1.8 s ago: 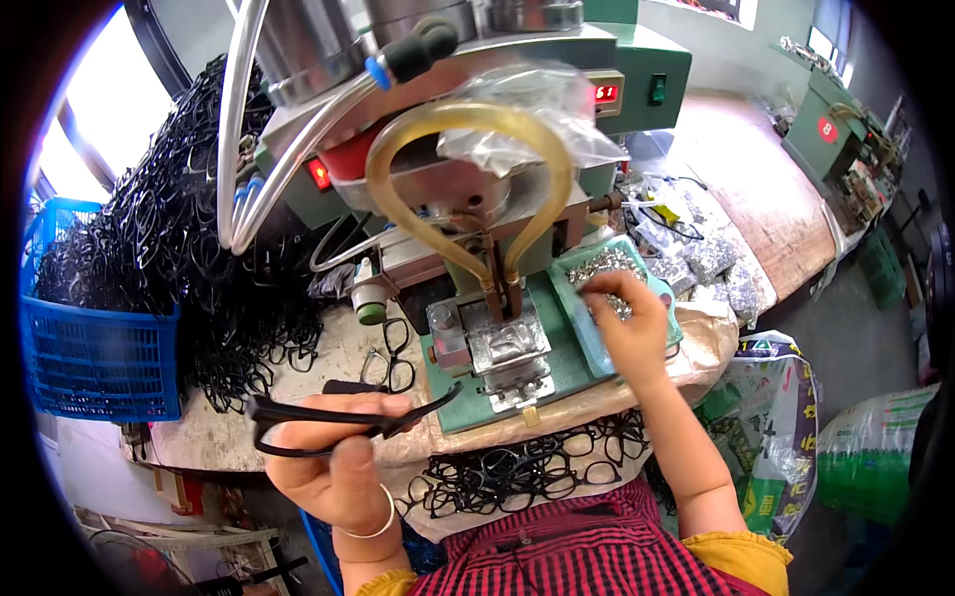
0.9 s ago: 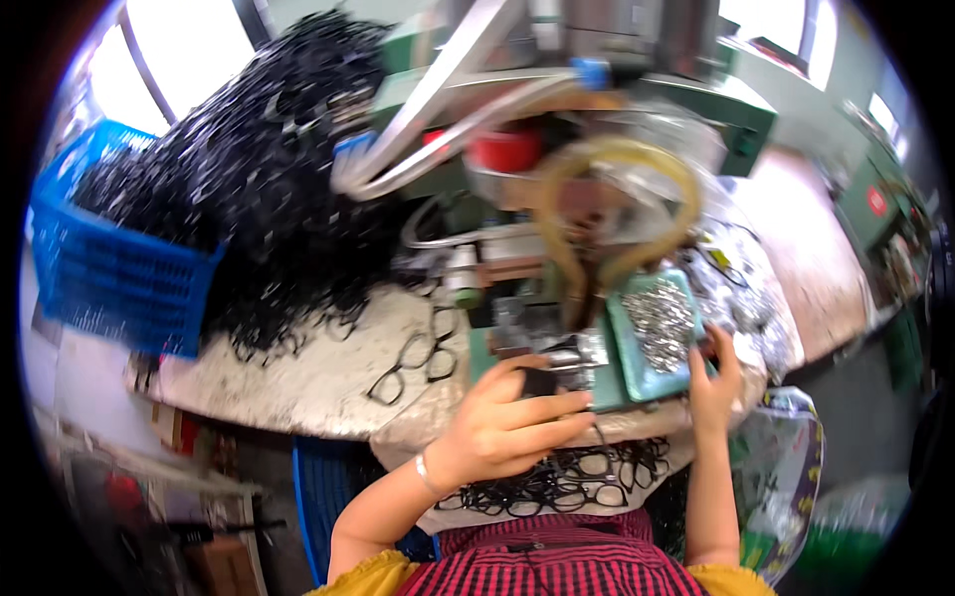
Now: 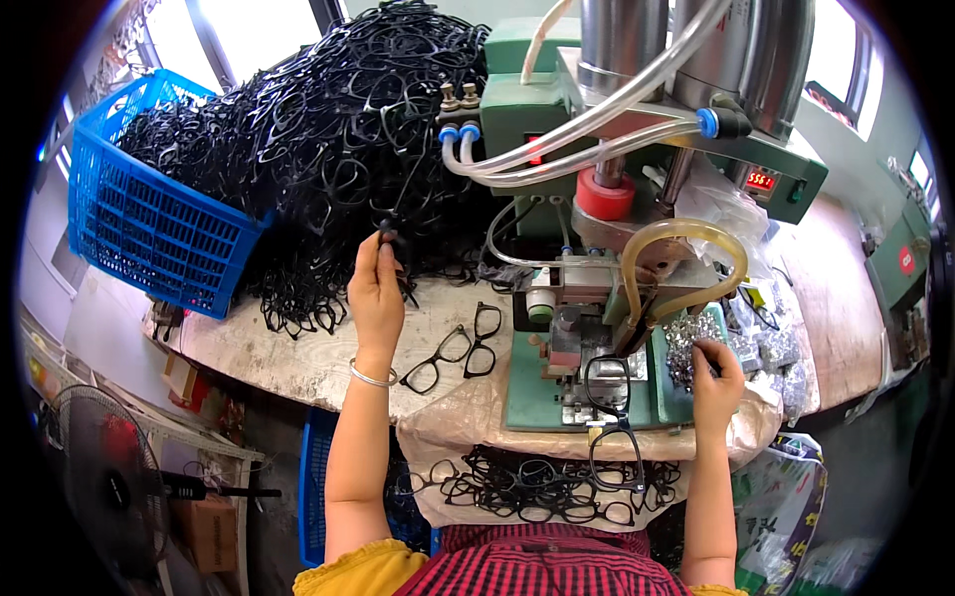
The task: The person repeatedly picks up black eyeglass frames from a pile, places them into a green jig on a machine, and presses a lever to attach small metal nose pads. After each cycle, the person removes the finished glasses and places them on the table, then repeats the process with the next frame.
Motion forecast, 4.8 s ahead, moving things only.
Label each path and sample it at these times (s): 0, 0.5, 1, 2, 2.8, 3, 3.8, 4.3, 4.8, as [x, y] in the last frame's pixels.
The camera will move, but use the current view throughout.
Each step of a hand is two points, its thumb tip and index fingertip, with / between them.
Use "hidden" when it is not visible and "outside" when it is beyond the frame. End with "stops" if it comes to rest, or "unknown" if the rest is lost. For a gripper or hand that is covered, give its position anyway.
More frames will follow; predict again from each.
black eyeglass frame: [391, 238] [429, 339] [458, 366] [609, 422] [609, 422] [609, 422] hidden hidden hidden
black eyeglass frame: [437, 359] [437, 359] [437, 359] [437, 359] [437, 359] [437, 359] [435, 336] [611, 421] [609, 420]
left hand: [391, 250]/[395, 236] [421, 320]/[443, 327] [431, 340]/[476, 338] [494, 345]/[492, 351] [548, 504]/[549, 509] [663, 443]/[678, 451] [437, 350]/[445, 347] [605, 435]/[624, 428] [411, 366]/[413, 356]
right hand: [695, 352]/[698, 346] [686, 386]/[691, 378] [623, 349]/[647, 317] [708, 364]/[708, 355] [744, 389]/[745, 381] [728, 359]/[730, 350] [624, 387]/[650, 322] [681, 353]/[685, 347] [703, 377]/[709, 378]

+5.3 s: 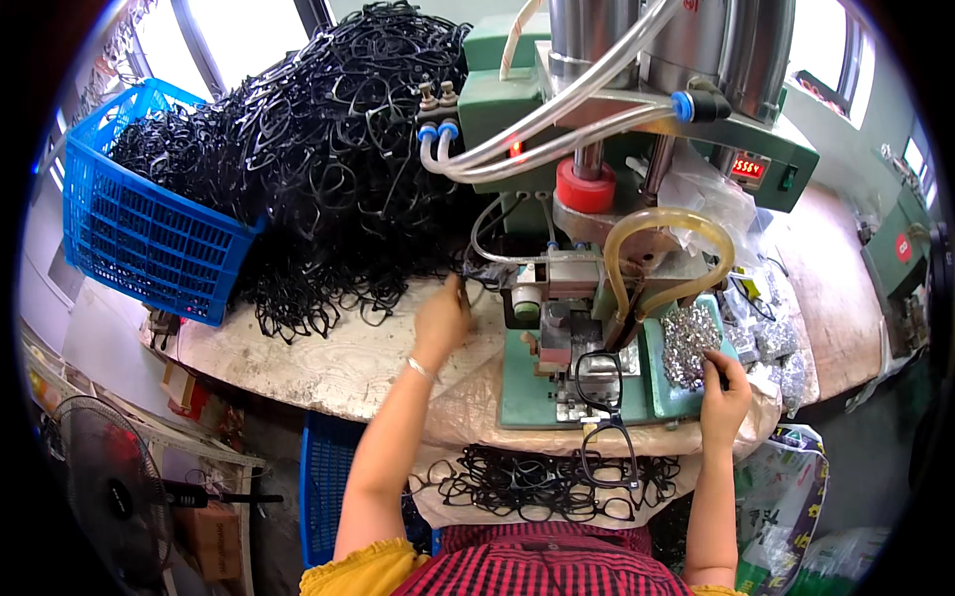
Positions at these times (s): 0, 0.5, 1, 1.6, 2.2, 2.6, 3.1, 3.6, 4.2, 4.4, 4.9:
black eyeglass frame: [462, 337] [448, 333] [498, 293] [599, 420] [599, 419] [599, 419] [599, 419] hidden hidden hidden hidden
black eyeglass frame: hidden hidden hidden [462, 302] [444, 308] [437, 354] [435, 359] [590, 465] [595, 421] stops
left hand: [462, 299]/[458, 293] [440, 339]/[438, 326] [497, 322]/[500, 311] [591, 437]/[611, 424] [438, 296]/[444, 286] [438, 356]/[443, 343] [448, 347]/[443, 334] [589, 407]/[600, 439] [537, 432]/[552, 436] [385, 384]/[392, 379] [415, 362]/[412, 354]
right hand: [704, 364]/[706, 355] [643, 353]/[650, 335] [613, 353]/[636, 306] [695, 314]/[699, 311] [686, 329]/[687, 320] [712, 390]/[715, 383] [619, 347]/[646, 312] [646, 354]/[650, 327] [668, 343]/[672, 339] [715, 356]/[711, 347] [700, 367]/[704, 360]

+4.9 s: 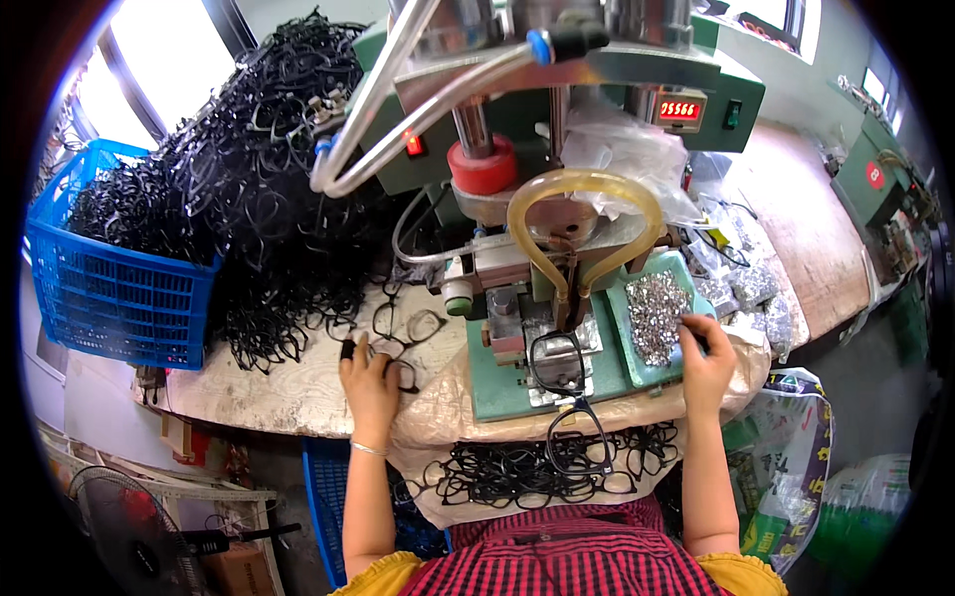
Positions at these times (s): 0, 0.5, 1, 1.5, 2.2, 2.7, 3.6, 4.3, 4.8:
black eyeglass frame: [406, 337] [372, 347] [370, 383] [563, 400] [571, 399] [571, 399] hidden hidden hidden
black eyeglass frame: [391, 370] [391, 370] [391, 370] [391, 370] [431, 385] [379, 338] [565, 395] [582, 398] [582, 398]
left hand: [391, 367]/[387, 359] [372, 341]/[374, 338] [388, 388]/[391, 376] [573, 422]/[580, 407] [411, 361]/[395, 373] [381, 316]/[375, 328] [560, 418]/[567, 400] [422, 416]/[418, 400] [340, 325]/[332, 333]
right hand: [679, 329]/[683, 320] [589, 317]/[599, 294] [575, 333]/[599, 275] [642, 322]/[645, 314] [659, 278]/[655, 270] [652, 344]/[652, 329] [631, 323]/[634, 298] [680, 304]/[681, 294] [680, 318]/[681, 310]

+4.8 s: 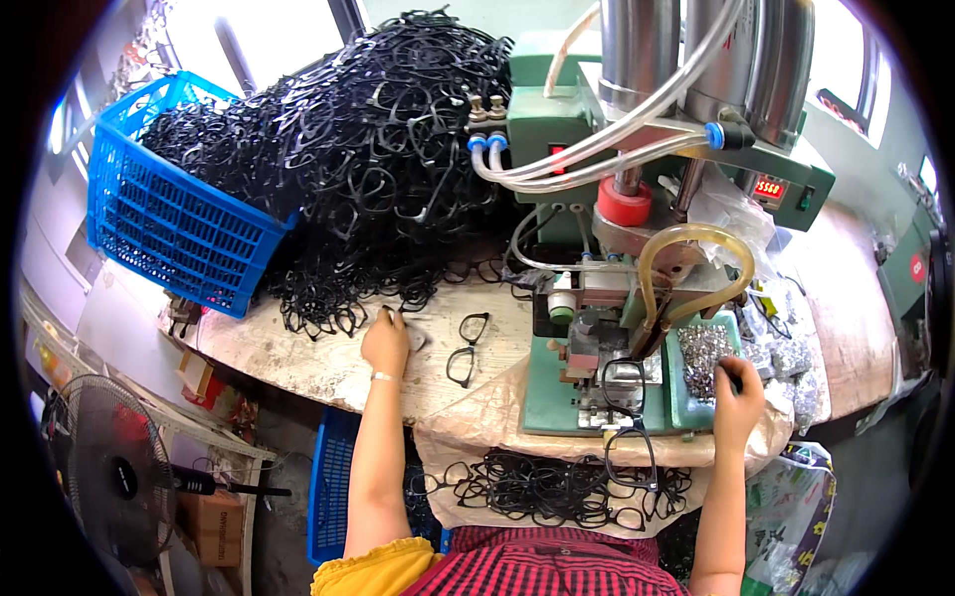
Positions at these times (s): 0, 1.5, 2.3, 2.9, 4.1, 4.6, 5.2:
black eyeglass frame: [400, 328] [612, 426] [631, 425] [631, 425] hidden hidden hidden
black eyeglass frame: hidden hidden hidden [511, 293] [628, 423] stops
left hand: [400, 313]/[389, 319] [622, 434]/[633, 428] [416, 365]/[418, 360] [509, 292]/[511, 290] [625, 441]/[638, 429] [533, 446]/[549, 431] [469, 369]/[464, 365]
right hand: [724, 373]/[726, 365] [693, 370]/[704, 354] [753, 375]/[751, 368] [729, 384]/[731, 375] [706, 373]/[713, 358] [722, 356]/[718, 352] [725, 385]/[729, 378]

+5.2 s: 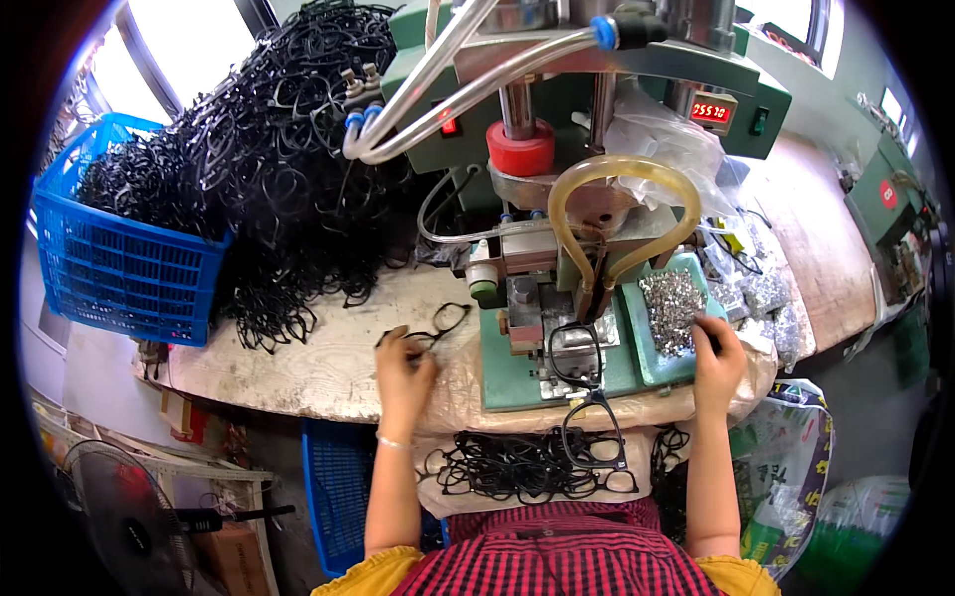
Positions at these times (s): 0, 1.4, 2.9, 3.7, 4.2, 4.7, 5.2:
black eyeglass frame: [430, 334] [573, 390] [583, 397] hidden hidden hidden hidden
black eyeglass frame: hidden hidden [409, 344] [578, 390] [597, 388] stops
black eyeglass frame: hidden hidden hidden hidden hidden [275, 348] [317, 326]
left hand: [422, 357]/[416, 354] [624, 455]/[591, 445] [405, 327]/[408, 322] [594, 455]/[581, 444] [555, 462]/[547, 433] [288, 342]/[283, 340] [326, 324]/[317, 321]
right hand: [696, 332]/[699, 324] [668, 322]/[674, 309] [619, 313]/[626, 295] [659, 313]/[665, 297] [651, 296]/[653, 288] [689, 286]/[685, 280] [693, 343]/[697, 332]

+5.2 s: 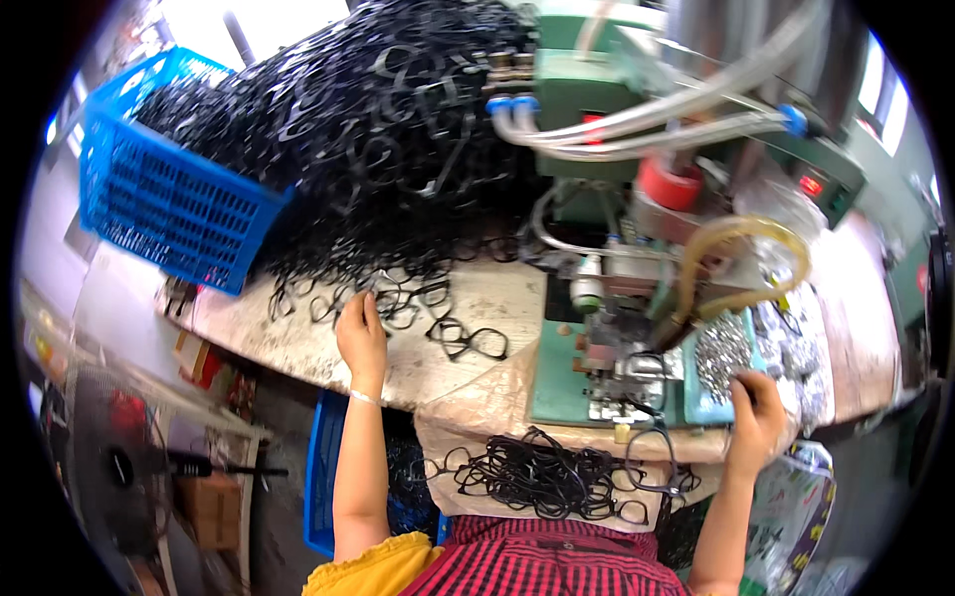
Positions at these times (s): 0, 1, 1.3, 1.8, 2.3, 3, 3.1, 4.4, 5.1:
black eyeglass frame: [367, 301] [637, 416] [628, 417] [634, 422] [634, 422] hidden hidden hidden hidden
black eyeglass frame: hidden [367, 328] [367, 328] [367, 328] [344, 324] [547, 376] [590, 399] [635, 417] [635, 417]
left hand: [378, 301]/[368, 295] [654, 399]/[659, 422] [646, 399]/[653, 424] [468, 331]/[463, 321] [330, 324]/[330, 333] [513, 375]/[529, 358] [544, 409]/[565, 388] [338, 307]/[333, 307] [477, 338]/[485, 328]
right hand: [733, 387]/[739, 377] [719, 362]/[725, 351] [700, 348]/[705, 338] [730, 335]/[731, 325] [751, 404]/[754, 397] [664, 359]/[684, 315] [665, 364]/[684, 320] [723, 359]/[726, 352] [669, 340]/[685, 313]

